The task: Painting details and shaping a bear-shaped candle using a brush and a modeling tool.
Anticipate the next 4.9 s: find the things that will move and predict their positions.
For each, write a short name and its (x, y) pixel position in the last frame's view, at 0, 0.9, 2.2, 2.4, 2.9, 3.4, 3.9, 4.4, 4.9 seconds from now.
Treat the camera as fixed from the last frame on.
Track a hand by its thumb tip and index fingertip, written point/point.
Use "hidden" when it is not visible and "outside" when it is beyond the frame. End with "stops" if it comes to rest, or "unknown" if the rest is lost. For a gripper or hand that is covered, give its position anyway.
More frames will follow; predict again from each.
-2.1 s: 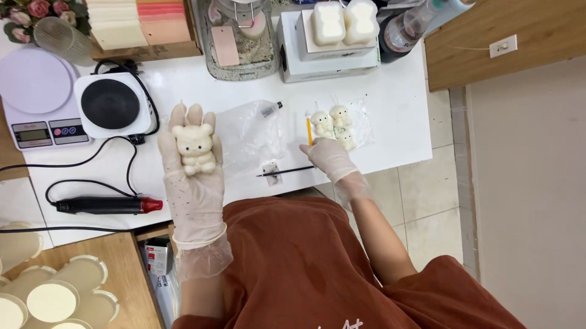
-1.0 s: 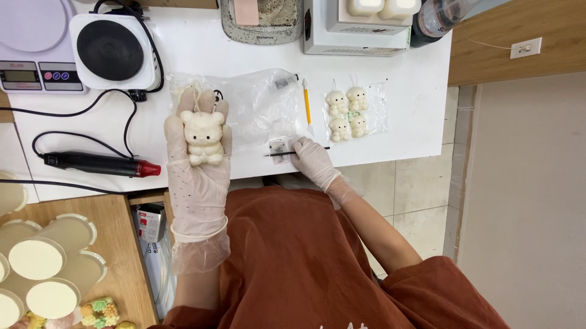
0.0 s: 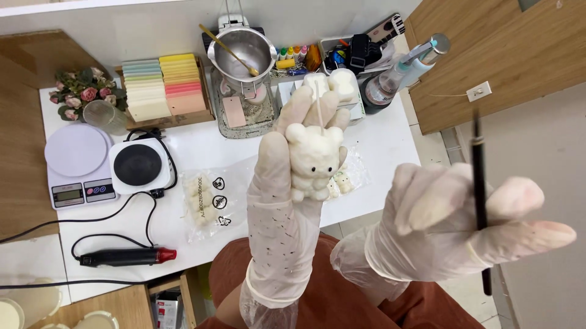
white bear candle: (313, 161) (269, 127) (269, 125) (283, 125) stops
thin black paintbrush: (481, 203) (419, 150) (428, 144) (415, 153) (407, 156) (400, 152) stops
left hand: (261, 141)/(304, 95) (209, 111)/(245, 64) (226, 126)/(242, 80) (221, 100)/(270, 62) (218, 112)/(268, 68) stops
right hand: (571, 250)/(480, 219) (367, 123)/(359, 132) (421, 119)/(381, 138) (374, 128)/(348, 142) (362, 133)/(344, 141) stops

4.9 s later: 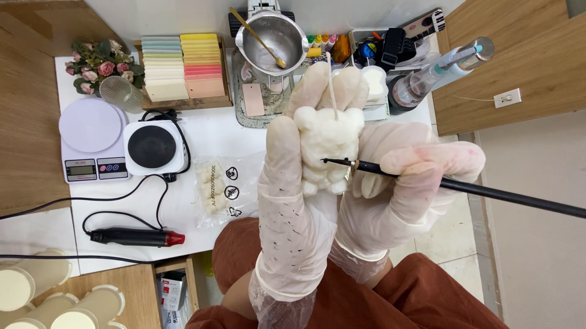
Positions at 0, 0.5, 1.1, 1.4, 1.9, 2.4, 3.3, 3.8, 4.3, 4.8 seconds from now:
white bear candle: (328, 149) (329, 149) (331, 149) (330, 149) (332, 145) (336, 145) (343, 149) (342, 150) (341, 151) (334, 144)
thin black paintbrush: (462, 186) (464, 187) (470, 186) (476, 188) (483, 183) (485, 182) (494, 193) (490, 198) (493, 194) (488, 229)
left hand: (268, 128)/(317, 78) (270, 128)/(319, 73) (271, 125)/(319, 72) (270, 116)/(320, 75) (273, 124)/(320, 74) (279, 120)/(325, 73) (292, 124)/(334, 74) (292, 124)/(333, 76) (289, 120)/(334, 76) (279, 119)/(320, 64)
right hand: (438, 172)/(400, 169) (444, 173)/(404, 167) (444, 173)/(403, 169) (442, 170)/(405, 171) (437, 160)/(403, 163) (439, 162)/(408, 164) (471, 168)/(426, 165) (452, 175)/(419, 166) (459, 182)/(421, 166) (441, 203)/(423, 177)

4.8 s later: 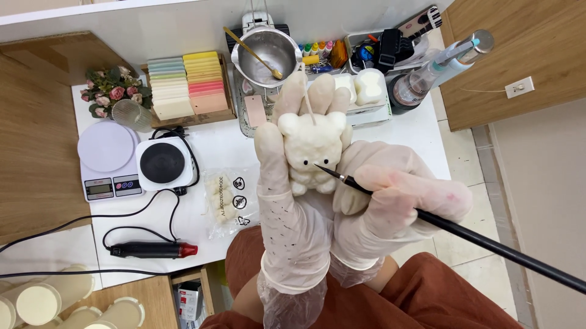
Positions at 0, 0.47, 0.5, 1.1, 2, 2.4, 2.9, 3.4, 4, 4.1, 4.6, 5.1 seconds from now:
white bear candle: (312, 153) (315, 152) (315, 152) (316, 153) (319, 151) (319, 153) (321, 154) stops
thin black paintbrush: (453, 228) (453, 225) (453, 225) (452, 222) (462, 215) (465, 215) (466, 220) stops
left hand: (253, 134)/(295, 77) (256, 133)/(300, 79) (257, 133)/(301, 80) (258, 132)/(299, 77) (264, 132)/(302, 82) (264, 135)/(300, 82) (265, 135)/(302, 84) (266, 138)/(304, 82) (266, 139)/(304, 85) (267, 140)/(307, 85) (268, 141)/(307, 86) (272, 139)/(308, 84)
right hand: (403, 206)/(394, 180) (396, 196)/(370, 175) (398, 197)/(365, 176) (392, 195)/(378, 173) (408, 197)/(397, 173) (404, 189)/(402, 167) (411, 198)/(400, 176) (410, 202)/(404, 174) (404, 199)/(402, 172) (412, 199)/(394, 175) (415, 202)/(399, 176) (408, 194)/(407, 172)

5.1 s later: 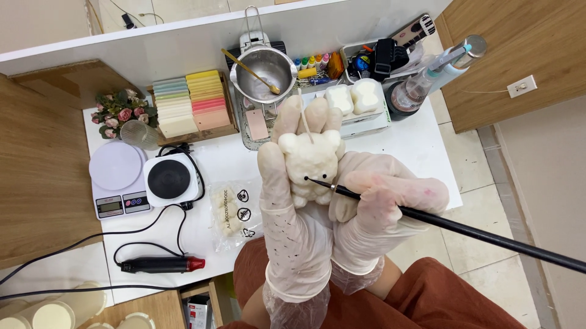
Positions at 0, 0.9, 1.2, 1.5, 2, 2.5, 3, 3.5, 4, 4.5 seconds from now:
white bear candle: (310, 167) (313, 166) (313, 166) (312, 167) (313, 166) (315, 166) (314, 165) (260, 141) (229, 133) (254, 151)
thin black paintbrush: (449, 225) (456, 226) (458, 224) (455, 226) (457, 222) (460, 221) (456, 219) (470, 192) (449, 185) (427, 197)
left hand: (256, 153)/(293, 98) (259, 154)/(295, 102) (260, 155)/(296, 101) (259, 155)/(295, 103) (261, 153)/(296, 99) (263, 151)/(298, 100) (260, 153)/(297, 99) (206, 133)/(234, 88) (176, 129)/(198, 90) (197, 145)/(233, 97)
right hand: (386, 200)/(391, 177) (388, 196)/(348, 201) (389, 200)/(349, 198) (385, 194)/(350, 198) (390, 192)/(378, 186) (396, 188)/(392, 179) (384, 182)/(374, 181) (456, 174)/(429, 172) (433, 160)/(417, 172) (378, 169)/(374, 178)

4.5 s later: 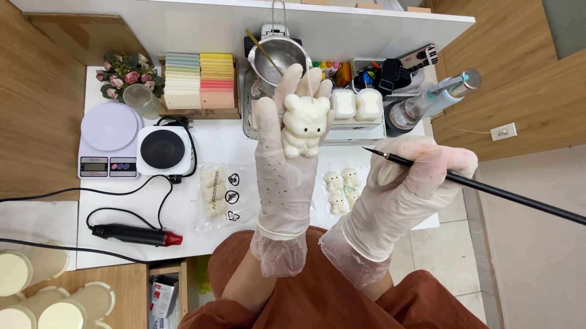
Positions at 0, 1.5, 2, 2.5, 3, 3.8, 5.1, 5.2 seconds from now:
white bear candle: (305, 126) (359, 146) (362, 166) (380, 195) (399, 201) (411, 208) (370, 176) (368, 176)
thin black paintbrush: (478, 186) (493, 253) (393, 218) (398, 221) (415, 216) (419, 217) (375, 178) (373, 179)
left hand: (257, 108)/(294, 72) (310, 112)/(360, 91) (321, 133)/(365, 122) (338, 164)/(378, 160) (359, 176)/(391, 170) (358, 225)/(366, 216) (335, 238)/(336, 225) (336, 238)/(337, 225)
right hand: (438, 153)/(421, 167) (499, 204)/(499, 179) (343, 204)/(400, 189) (355, 213)/(401, 191) (380, 217)/(413, 192) (399, 223)/(411, 198) (365, 190)/(365, 166) (365, 191)/(363, 167)

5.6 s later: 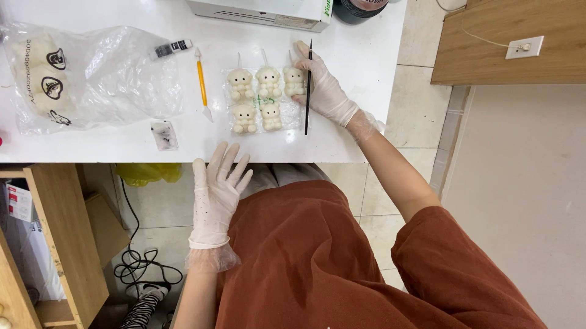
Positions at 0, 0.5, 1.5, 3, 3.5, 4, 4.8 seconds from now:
thin black paintbrush: (308, 88) (299, 137) (288, 126) hidden hidden hidden hidden
white bear candle: (270, 115) (270, 115) (276, 117) outside hidden hidden hidden
left hand: (194, 162)/(225, 143) (209, 162)/(237, 147) (216, 167)/(244, 153) unknown
right hand: (294, 101)/(297, 66) (280, 144)/(291, 118) (271, 131)/(281, 108) unknown

